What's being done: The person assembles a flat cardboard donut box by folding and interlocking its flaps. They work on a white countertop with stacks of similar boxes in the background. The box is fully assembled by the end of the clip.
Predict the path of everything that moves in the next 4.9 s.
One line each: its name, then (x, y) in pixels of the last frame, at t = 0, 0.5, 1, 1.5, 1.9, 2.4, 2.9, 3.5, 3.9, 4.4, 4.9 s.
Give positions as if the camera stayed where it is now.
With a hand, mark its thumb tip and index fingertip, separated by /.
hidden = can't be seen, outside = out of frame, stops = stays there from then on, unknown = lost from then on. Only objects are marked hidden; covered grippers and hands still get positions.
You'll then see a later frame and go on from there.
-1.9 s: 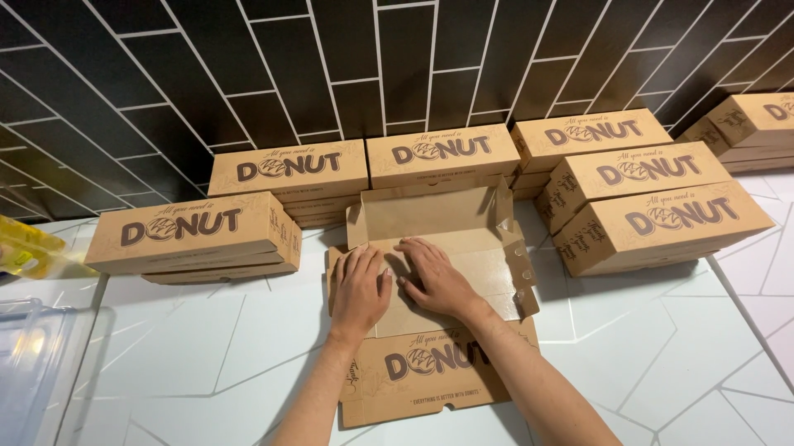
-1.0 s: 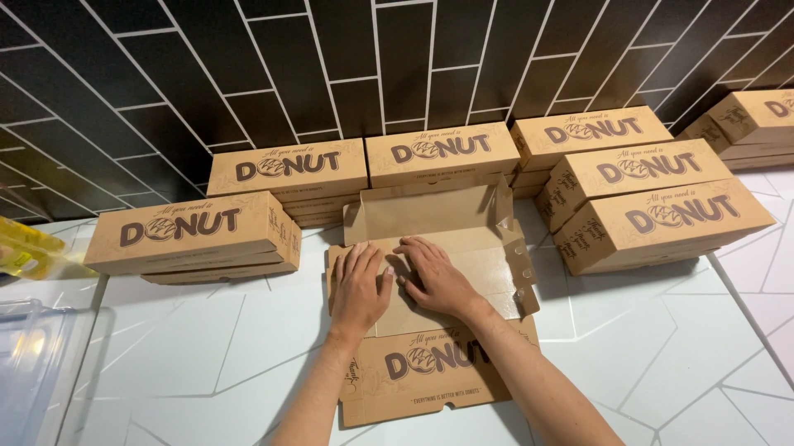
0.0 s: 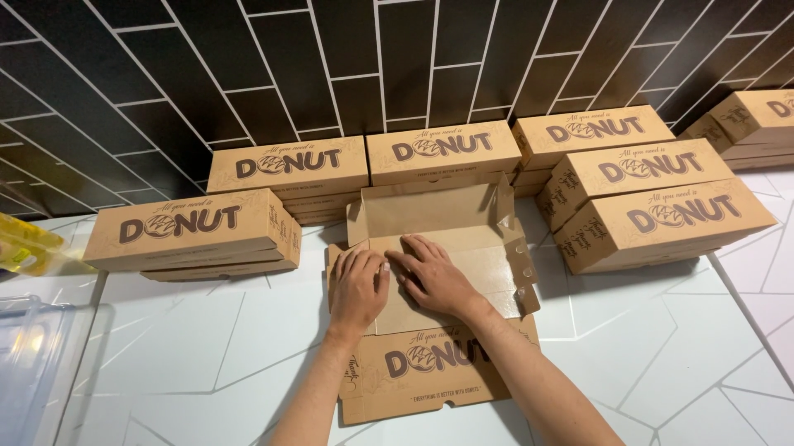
left hand: (386, 266)/(386, 261) (387, 265)/(386, 257) (389, 265)/(386, 251) (391, 266)/(383, 251) (390, 266)/(381, 245) (391, 266)/(384, 253) stops

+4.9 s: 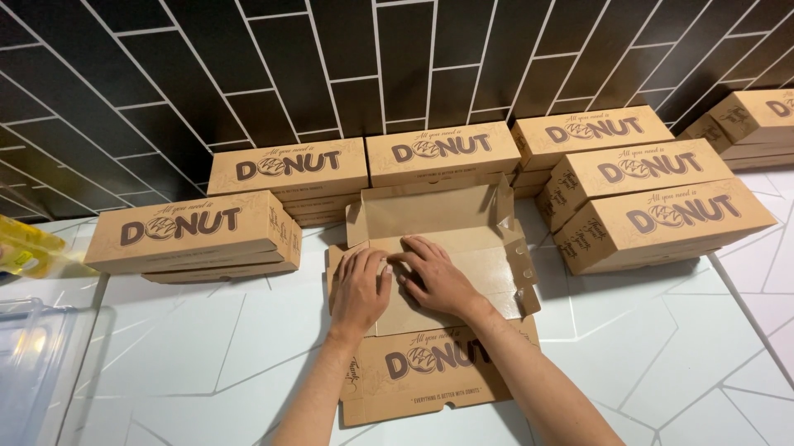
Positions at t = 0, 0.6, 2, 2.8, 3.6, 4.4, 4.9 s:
left hand: (389, 267)/(387, 259) (392, 269)/(385, 252) (381, 292)/(380, 264) (372, 295)/(382, 292) (375, 295)/(383, 284) (373, 295)/(379, 271) (373, 295)/(380, 276)
right hand: (400, 283)/(392, 259) (402, 284)/(394, 249) (412, 294)/(392, 273) (405, 296)/(386, 272) (400, 285)/(394, 291) (405, 299)/(396, 306) (401, 298)/(394, 300)

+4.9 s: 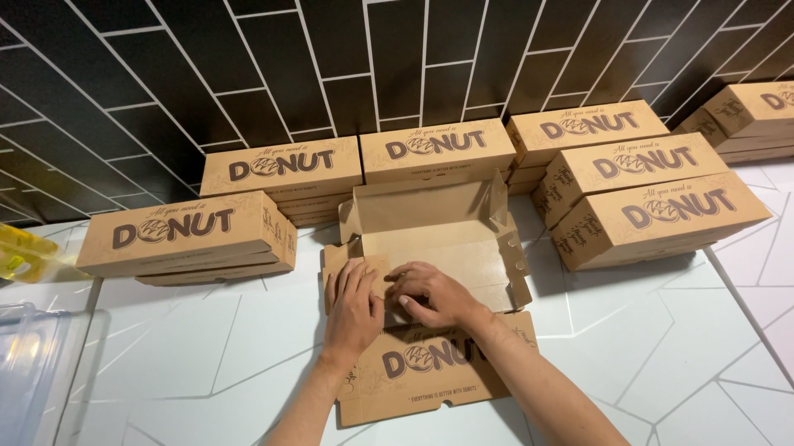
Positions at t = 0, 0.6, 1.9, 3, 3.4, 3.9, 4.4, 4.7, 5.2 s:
left hand: (370, 296)/(377, 277) (370, 296)/(377, 294) (369, 293)/(377, 284) (368, 293)/(373, 272) (370, 295)/(376, 288) (368, 292)/(370, 269) (367, 293)/(372, 265) (371, 295)/(377, 294) (369, 288)/(355, 260)
right hand: (398, 298)/(391, 300) (390, 294)/(383, 279) (390, 290)/(384, 287) (387, 304)/(388, 301) (388, 307)/(380, 285) (386, 304)/(385, 299) (389, 302)/(391, 303) (391, 295)/(385, 276) (395, 286)/(398, 284)

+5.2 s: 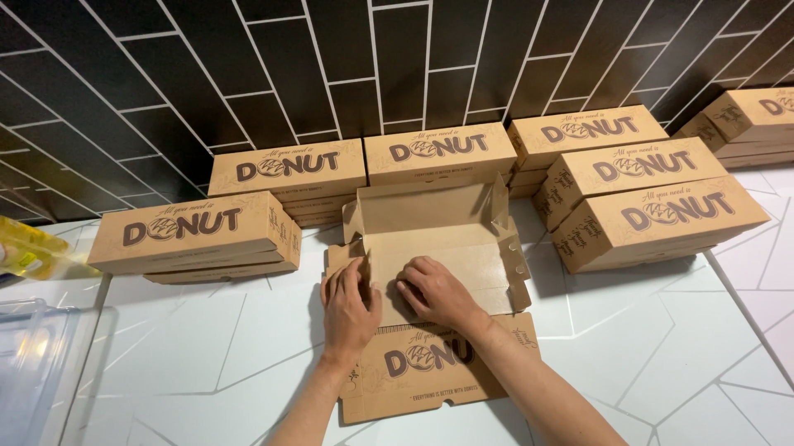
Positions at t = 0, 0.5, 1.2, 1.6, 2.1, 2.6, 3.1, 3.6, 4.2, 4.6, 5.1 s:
left hand: (373, 288)/(359, 260) (378, 308)/(356, 295) (385, 319)/(391, 305) (384, 313)/(381, 311) (387, 311)/(384, 300) (386, 315)/(387, 309) (386, 318)/(386, 304) (388, 317)/(386, 307) (387, 317)/(385, 291) (386, 319)/(385, 293) (386, 318)/(387, 303)
right hand: (398, 287)/(401, 285) (415, 298)/(402, 273) (402, 322)/(386, 291) (404, 322)/(391, 311) (403, 333)/(398, 329) (402, 322)/(392, 314) (403, 314)/(386, 296) (400, 318)/(387, 303) (403, 328)/(401, 320) (402, 328)/(405, 324) (401, 324)/(396, 318)

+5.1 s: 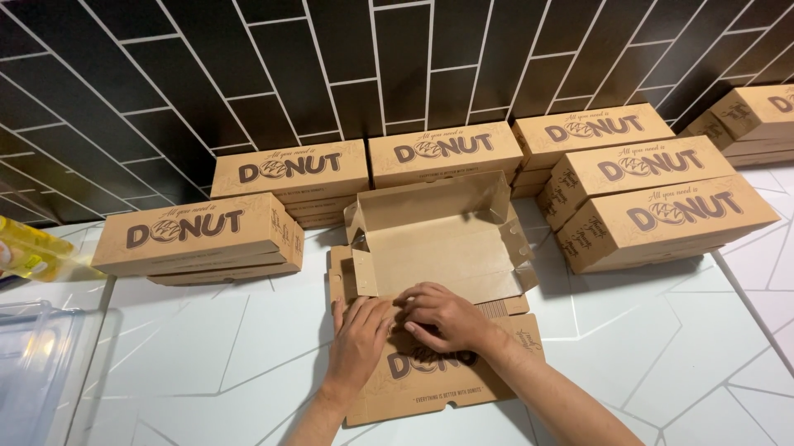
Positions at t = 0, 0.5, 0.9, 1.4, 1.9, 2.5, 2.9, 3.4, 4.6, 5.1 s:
right hand: (404, 326)/(399, 321) (406, 314)/(390, 298) (407, 315)/(391, 303) (405, 317)/(392, 299) (403, 324)/(397, 316) (403, 326)/(397, 318) (403, 331)/(396, 320) (405, 314)/(391, 298) (403, 315)/(390, 298) (402, 323)/(395, 311)

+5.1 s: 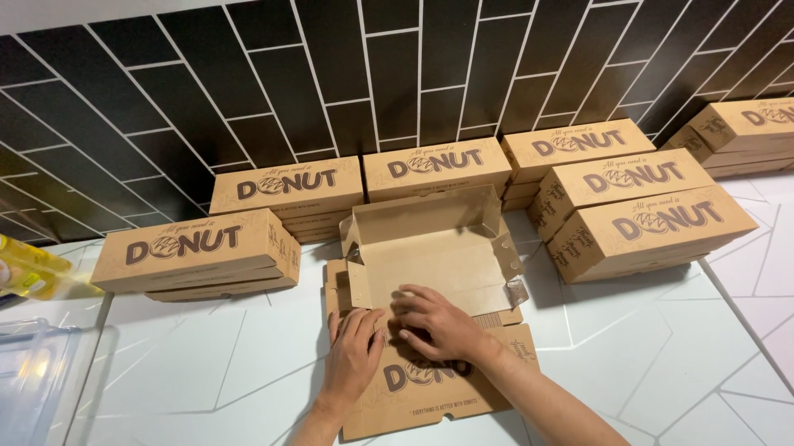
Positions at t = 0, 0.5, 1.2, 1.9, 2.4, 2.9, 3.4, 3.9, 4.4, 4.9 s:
partly folded cardboard donut box: (431, 260) (426, 263) (417, 274) (394, 311) (394, 310) (388, 306) (390, 306) (394, 306) (402, 319) (401, 325)
left hand: (382, 333)/(382, 313) (384, 330)/(377, 316) (358, 331)/(354, 323) (447, 283)/(439, 297) (437, 274)/(443, 294) (451, 276)/(458, 265) (447, 273)/(457, 262) (454, 287)/(449, 263) (460, 280)/(463, 281) (467, 285)/(459, 287)
right hand: (400, 334)/(392, 322) (401, 341)/(395, 332) (476, 212)/(490, 221) (460, 262)/(445, 252) (475, 257)/(468, 247) (460, 268)/(453, 257) (462, 271)/(455, 255) (463, 279)/(465, 221) (465, 272)/(453, 243) (474, 253)/(456, 249)

